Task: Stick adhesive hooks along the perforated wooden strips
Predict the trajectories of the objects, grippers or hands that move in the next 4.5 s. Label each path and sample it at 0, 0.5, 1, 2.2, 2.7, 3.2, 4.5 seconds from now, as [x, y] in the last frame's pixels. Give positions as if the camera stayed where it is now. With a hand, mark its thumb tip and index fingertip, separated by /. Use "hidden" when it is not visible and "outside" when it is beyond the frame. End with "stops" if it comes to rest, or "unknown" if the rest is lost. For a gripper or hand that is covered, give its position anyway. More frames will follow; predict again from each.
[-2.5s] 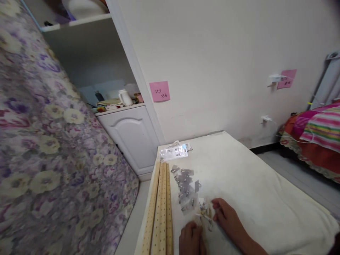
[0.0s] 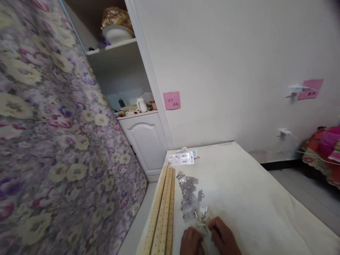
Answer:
right hand: [213, 230]/[212, 232] [214, 233]/[211, 233] [215, 234]/[211, 234] [215, 239]/[213, 240] [216, 238]/[215, 241] [216, 238]/[215, 241] [227, 216]/[223, 233]

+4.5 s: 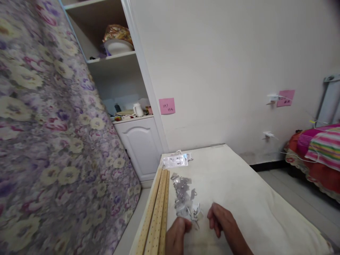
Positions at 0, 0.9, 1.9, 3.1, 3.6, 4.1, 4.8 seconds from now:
perforated wooden strip: [159, 215] [159, 215] [159, 215] [173, 215] [188, 240] [223, 234] [225, 232]
left hand: [179, 217]/[190, 229] [168, 195]/[186, 212] [170, 194]/[183, 209] [183, 231]/[176, 229] [173, 223]/[172, 230] [203, 235]/[208, 246] [180, 248]/[179, 230]
right hand: [213, 205]/[210, 221] [213, 182]/[208, 211] [216, 183]/[210, 210] outside/[177, 247] outside [270, 225]/[265, 224] [271, 234]/[267, 221]

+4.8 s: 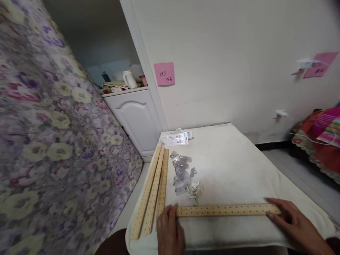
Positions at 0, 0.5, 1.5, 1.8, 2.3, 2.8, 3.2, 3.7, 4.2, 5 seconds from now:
small white adhesive hook: hidden hidden hidden hidden hidden [190, 195] [190, 202] [177, 211] [179, 212] [183, 213]
right hand: [269, 212]/[266, 200] [270, 214]/[267, 202] [279, 213]/[275, 201] [264, 200]/[262, 195] [197, 199]/[195, 201] [195, 199]/[192, 201] [190, 204]/[188, 207] [182, 213]/[182, 213] [184, 204]/[185, 208] [186, 211]/[183, 211]

